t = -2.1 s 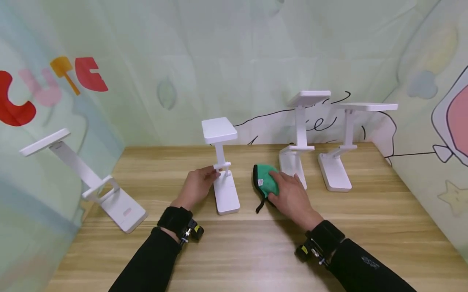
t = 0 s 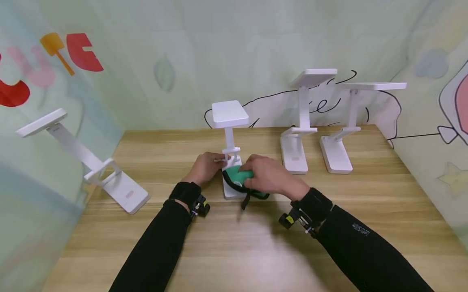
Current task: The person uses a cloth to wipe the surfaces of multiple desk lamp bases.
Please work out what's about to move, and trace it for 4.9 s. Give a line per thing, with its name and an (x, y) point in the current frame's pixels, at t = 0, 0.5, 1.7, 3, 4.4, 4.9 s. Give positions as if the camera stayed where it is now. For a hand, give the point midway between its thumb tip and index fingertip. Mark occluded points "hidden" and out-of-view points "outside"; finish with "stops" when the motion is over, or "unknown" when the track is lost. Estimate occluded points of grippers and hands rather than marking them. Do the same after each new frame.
green cloth with black trim: (238, 179) (233, 176) (237, 193) (225, 186) (252, 191) (236, 172)
right hand: (246, 179) (238, 178) (247, 193) (234, 187) (257, 190) (244, 173)

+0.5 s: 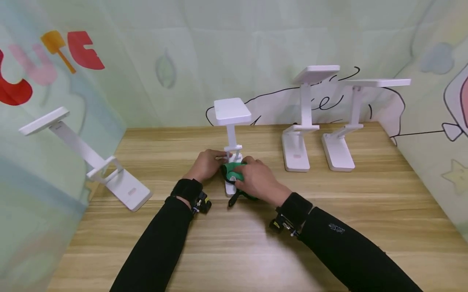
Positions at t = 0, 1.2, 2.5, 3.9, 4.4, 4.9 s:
green cloth with black trim: (234, 174) (239, 191) (226, 184) (253, 188) (237, 170) (250, 188)
right hand: (239, 176) (248, 191) (235, 185) (259, 188) (246, 171) (256, 186)

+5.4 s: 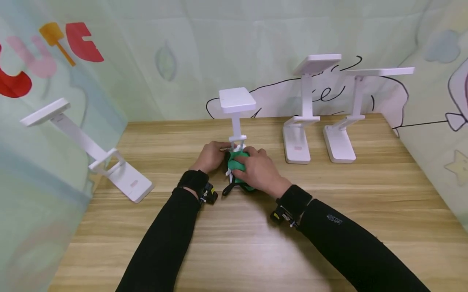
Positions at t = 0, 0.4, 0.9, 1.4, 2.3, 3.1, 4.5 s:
green cloth with black trim: (237, 166) (243, 183) (232, 181) (252, 179) (258, 175) (248, 166) (228, 181)
left hand: (237, 149) (239, 149) (240, 150) (240, 150) (241, 149) (240, 147) (237, 169)
right hand: (239, 165) (248, 188) (241, 182) (262, 179) (265, 175) (258, 157) (254, 174)

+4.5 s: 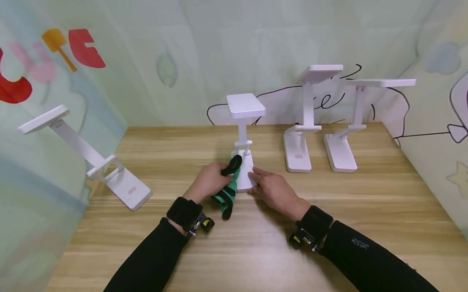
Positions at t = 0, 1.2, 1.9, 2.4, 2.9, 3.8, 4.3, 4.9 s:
green cloth with black trim: (228, 188) (224, 201) (231, 184) (224, 181) (231, 188) (228, 184) (228, 182) (226, 177)
left hand: (237, 176) (233, 188) (235, 172) (229, 171) (236, 177) (233, 174) (233, 173) (230, 166)

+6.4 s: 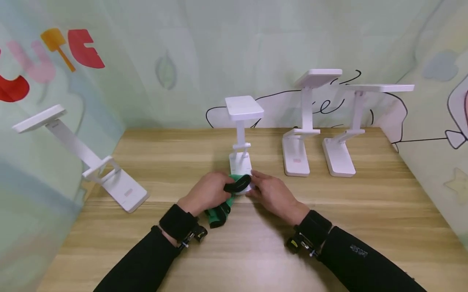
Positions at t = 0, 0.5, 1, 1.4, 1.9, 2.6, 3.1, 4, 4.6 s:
green cloth with black trim: (227, 199) (230, 183) (228, 212) (226, 178) (222, 186) (205, 177) (209, 178) (236, 192) (254, 189)
small white desk lamp: (241, 140) (240, 139) (241, 139) (241, 140) (242, 137) (252, 126) (253, 123) (255, 128) (255, 128)
left hand: (238, 190) (237, 173) (240, 203) (232, 165) (228, 178) (209, 170) (214, 172) (233, 178) (154, 176)
right hand: (252, 185) (252, 183) (254, 182) (251, 183) (252, 180) (260, 168) (262, 163) (241, 185) (261, 183)

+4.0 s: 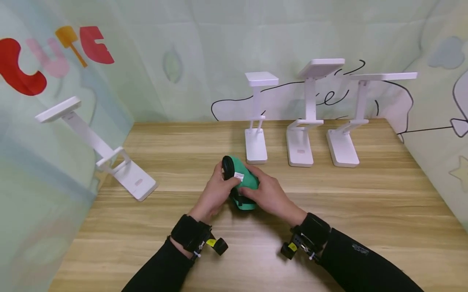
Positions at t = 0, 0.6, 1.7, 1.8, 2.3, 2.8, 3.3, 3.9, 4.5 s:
green cloth with black trim: (241, 182) (258, 180) (264, 178) (264, 178) (267, 174) (270, 173) (272, 172) (273, 175) (277, 181)
large white desk lamp: (99, 144) (100, 145) (140, 134) (145, 133) (175, 136) (206, 142) (228, 149) (230, 148) (246, 151)
left hand: (238, 168) (163, 167) (186, 170) (189, 170) (214, 176) (237, 187) (250, 192) (232, 171) (246, 172)
right hand: (246, 176) (265, 173) (271, 172) (271, 171) (275, 170) (279, 168) (280, 167) (286, 172) (285, 178)

